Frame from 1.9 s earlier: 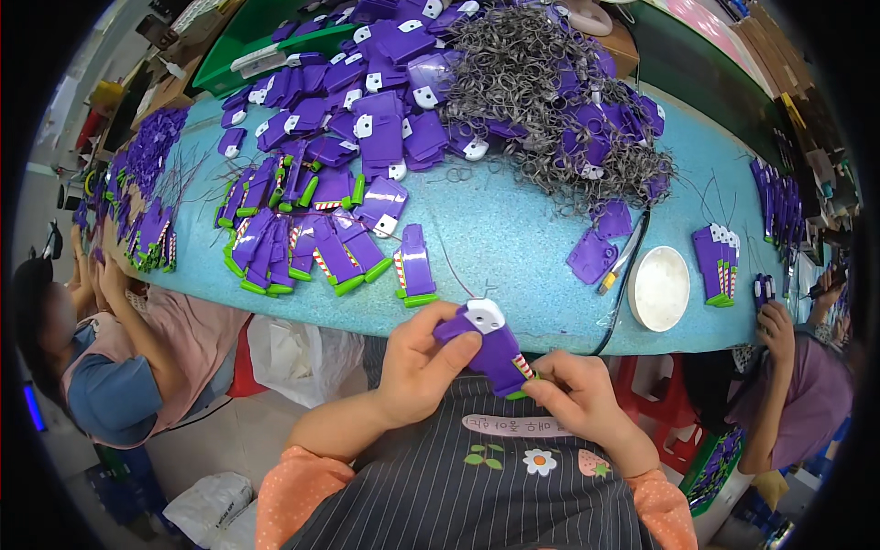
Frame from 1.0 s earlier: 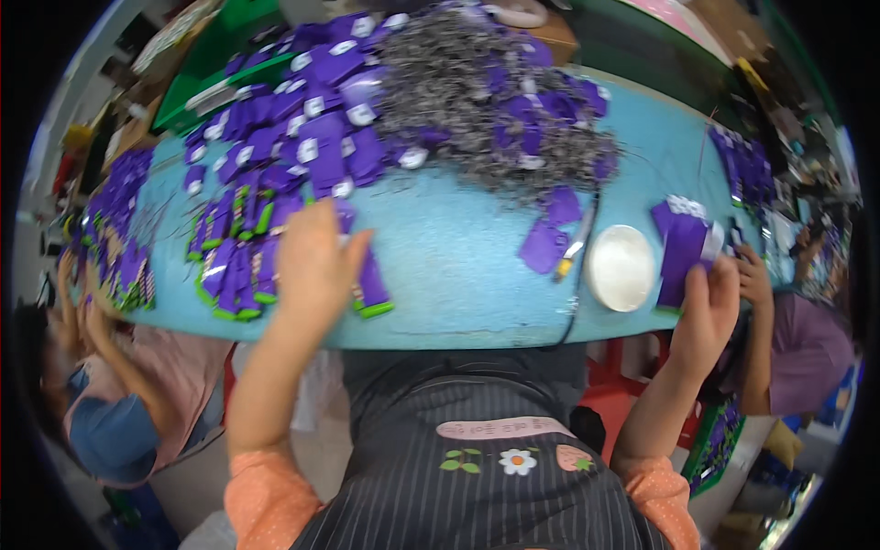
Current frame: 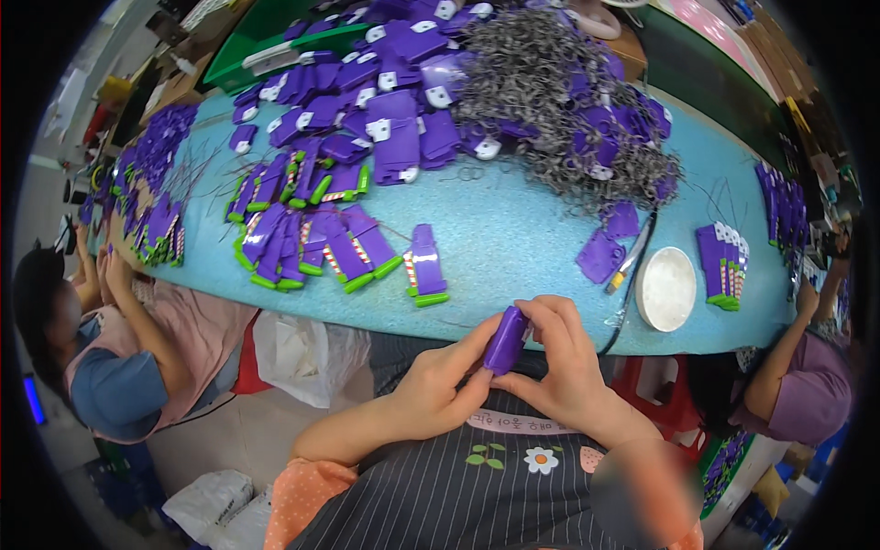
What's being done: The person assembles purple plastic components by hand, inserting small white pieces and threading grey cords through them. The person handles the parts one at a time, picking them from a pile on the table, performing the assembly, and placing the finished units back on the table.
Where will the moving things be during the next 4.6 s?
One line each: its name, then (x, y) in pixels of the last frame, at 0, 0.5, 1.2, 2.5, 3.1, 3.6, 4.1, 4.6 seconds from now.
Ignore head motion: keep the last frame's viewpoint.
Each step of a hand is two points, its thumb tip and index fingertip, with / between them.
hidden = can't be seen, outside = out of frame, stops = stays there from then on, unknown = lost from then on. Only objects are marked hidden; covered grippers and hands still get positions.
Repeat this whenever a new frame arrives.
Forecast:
purple cover with white corner: (510, 340) (538, 281) stops
purple base plate: (500, 340) (393, 270) (472, 284) (493, 348) (499, 351) (470, 323) (470, 328) (401, 307)
purple wing with green tip and stripes: (428, 264) (419, 261) (492, 341) (489, 388) (497, 376) (485, 379) (480, 368) (417, 344)
left hand: (487, 373)/(502, 311) (384, 265)/(383, 271) (458, 283)/(488, 268) (494, 363)/(508, 341) (498, 373)/(511, 346) (478, 349)/(482, 318) (473, 352)/(479, 316) (408, 326)/(417, 293)
right hand: (499, 377)/(521, 306) (447, 324)/(439, 273) (518, 384)/(508, 354) (541, 364)/(539, 336) (530, 349)/(544, 341) (541, 306)/(547, 289) (489, 342)/(484, 326) (476, 220)/(481, 208)

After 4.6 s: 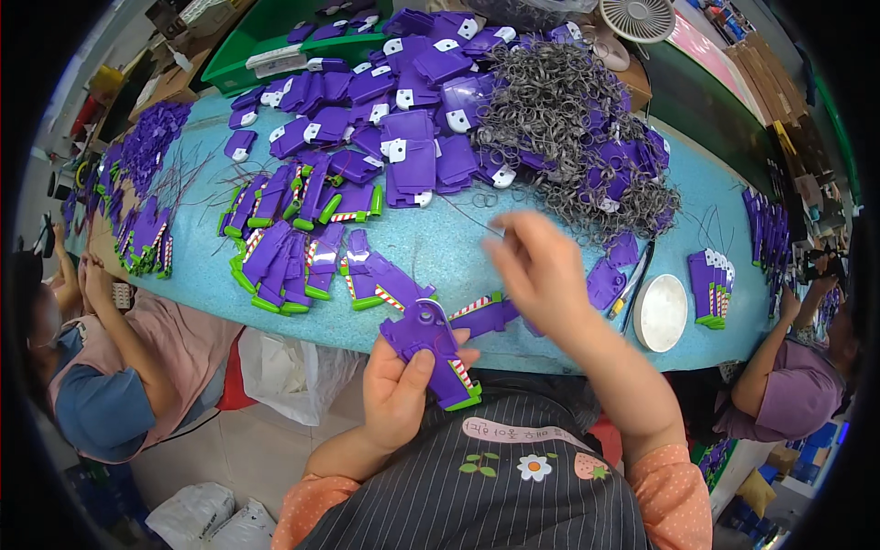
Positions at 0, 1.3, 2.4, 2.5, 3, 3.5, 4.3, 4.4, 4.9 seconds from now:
purple cover with white corner: (552, 308) (552, 308) (552, 308) (552, 308) (588, 356) (538, 396) (549, 394) (532, 373) (504, 342)
purple base plate: (418, 334) (484, 301) (561, 400) (560, 415) (516, 389) (518, 394) hidden hidden hidden
purple wing with green tip and stripes: (450, 377) (508, 358) (548, 422) (544, 432) (510, 436) (520, 440) (549, 421) (548, 400) (538, 384)
grey metal coil spring: hidden (659, 323) (585, 395) (581, 410) (530, 372) hidden hidden hidden hidden
left hand: (426, 354)/(434, 319) (487, 314)/(495, 290) (544, 417)/(561, 397) (537, 432)/(553, 415) (513, 418)/(527, 379) (536, 420)/(545, 387) (542, 407)/(546, 385) (529, 384)/(531, 364) (509, 357)/(514, 341)
right hand: (494, 248)/(499, 235) (670, 329)/(672, 333) (596, 396)/(609, 383) (589, 409)/(600, 400) (591, 358)/(599, 341) (548, 390)/(544, 364) (554, 406)/(565, 384) (549, 405)/(557, 386) (552, 407)/(557, 399)

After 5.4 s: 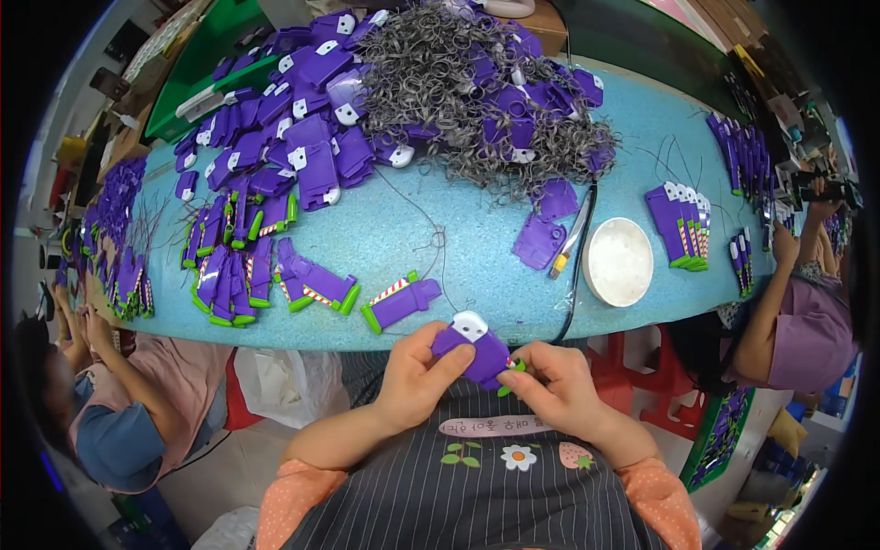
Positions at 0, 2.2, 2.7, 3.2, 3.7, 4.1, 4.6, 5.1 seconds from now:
purple cover with white corner: (467, 344) hidden (679, 209) stops
purple wing with green tip and stripes: (498, 374) hidden (686, 243) stops
purple wing with green tip and stripes: (400, 302) (400, 302) (400, 302) (400, 302) (400, 302) (400, 302) (392, 322) (409, 347)
purple cover with white corner: hidden (627, 218) (490, 379) (486, 381) (452, 361) (479, 313) (471, 301) (460, 286)
purple base plate: hidden (618, 216) (482, 372) (479, 374) (447, 358) (395, 316) (353, 276) (405, 295)
right hand: (504, 379)/(510, 372) (607, 264)/(635, 184) (485, 408)/(505, 341) (484, 406)/(496, 342) (448, 395)/(462, 330) (477, 349)/(488, 282) (450, 324)/(434, 305) (420, 321)/(432, 293)

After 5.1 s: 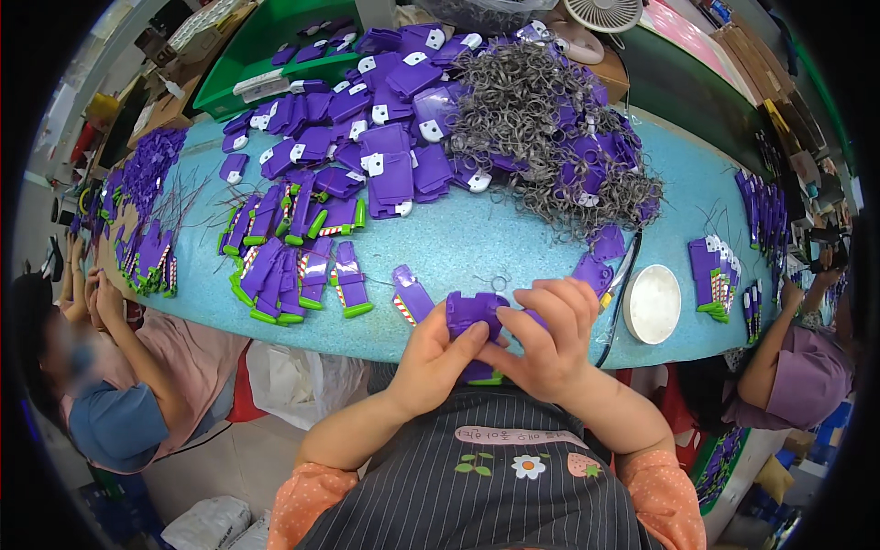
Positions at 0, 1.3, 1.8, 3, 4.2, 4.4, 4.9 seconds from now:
purple wing with green tip and stripes: (480, 366) (492, 389) (518, 399) (471, 408) (533, 403) stops
purple base plate: (476, 316) (491, 354) (525, 393) (479, 367) (538, 359) (540, 356) (542, 369)
grey metal coil spring: (498, 283) (498, 283) (498, 283) (498, 283) (638, 351) (592, 346) (572, 360)
left hand: (472, 322)/(487, 301) (492, 373)/(498, 349) (507, 408)/(518, 381) (476, 381)/(489, 355) (530, 382)/(544, 353) (535, 379)/(549, 352) (532, 392)/(548, 363)
right hand: (484, 343)/(511, 319) (528, 349)/(534, 341) (527, 327)/(541, 328) (518, 335)/(507, 332) (637, 355)/(640, 352) (592, 355)/(593, 350) (576, 374)/(578, 369)

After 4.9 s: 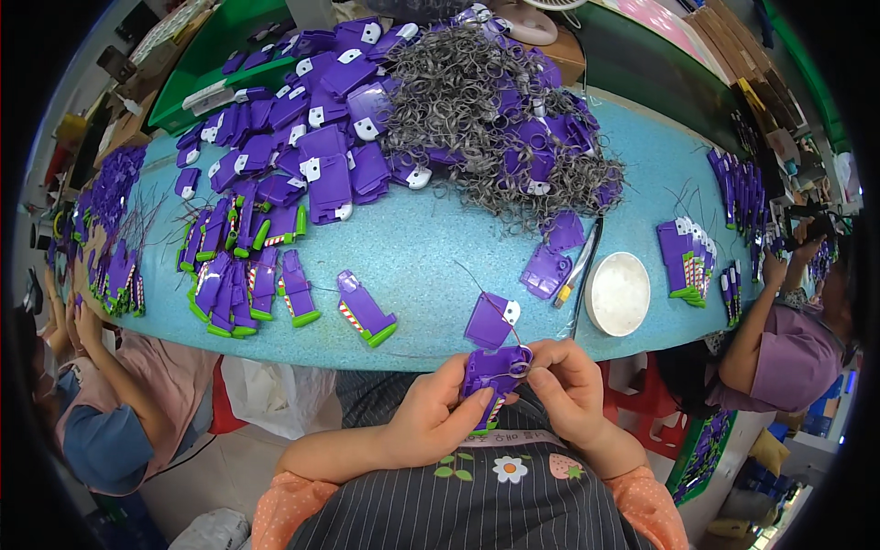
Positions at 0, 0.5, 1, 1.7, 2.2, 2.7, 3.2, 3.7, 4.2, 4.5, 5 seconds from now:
purple wing with green tip and stripes: (485, 408) (474, 432) (470, 398) (478, 403) (457, 429) (467, 439) (465, 429) (496, 409) (470, 380) (474, 399) (698, 277)
purple cover with white corner: (491, 320) (491, 320) (491, 320) (491, 320) (521, 354) (472, 394) (473, 391) (474, 376) (438, 355) (465, 378) (710, 242)
purple base plate: (495, 371) (485, 383) (451, 358) (448, 357) (457, 383) (455, 392) hidden hidden hidden hidden hidden
grey metal coil spring: (518, 366) (502, 371) (468, 343) (459, 342) (470, 365) hidden hidden hidden hidden hidden hidden
left hand: (485, 396)/(502, 365) (478, 405)/(501, 376) (457, 382)/(456, 348) (457, 384)/(456, 345) (460, 409)/(469, 369) (472, 424)/(486, 379) (469, 403)/(478, 382) (463, 383)/(468, 366) (440, 364)/(444, 347) (470, 390)/(464, 366) (321, 206)/(317, 153)
right hand: (531, 376)/(533, 371) (533, 360)/(519, 362) (479, 364)/(467, 347) (463, 375)/(463, 357) (520, 358)/(526, 337) (485, 391)/(476, 363) (491, 385)/(499, 374) (494, 391)/(506, 364) (478, 393)/(482, 387) (481, 395)/(485, 383) (708, 253)/(713, 248)

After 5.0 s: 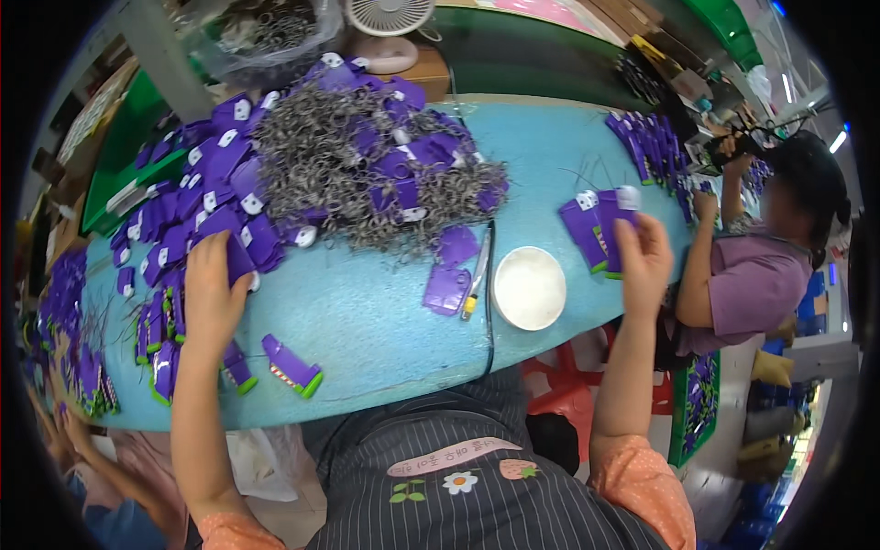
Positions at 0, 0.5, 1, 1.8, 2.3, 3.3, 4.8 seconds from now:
purple wing with green tip and stripes: (615, 252) (592, 256) stops
purple cover with white corner: (619, 213) (579, 222) stops
purple cover with white corner: (234, 254) (400, 399) (388, 347) (394, 327) stops
purple base plate: hidden (390, 401) (231, 370) (345, 368) (359, 386) (406, 417) (349, 394)
purple wing with green tip and stripes: (238, 366) (238, 366) (238, 366) (367, 414) (374, 423) (398, 427) (377, 429)
left hand: (240, 278)/(225, 231) (400, 435)/(380, 361) (221, 368)/(231, 360) (336, 375)/(358, 357) (360, 400)/(374, 372) (406, 429)/(406, 403) (353, 409)/(355, 378)
right hand: (622, 223)/(627, 217) (410, 444)/(393, 356) (389, 383)/(365, 321) (441, 387)/(417, 369) (410, 377)/(404, 364) (416, 390)/(423, 393) (443, 271)/(457, 271)

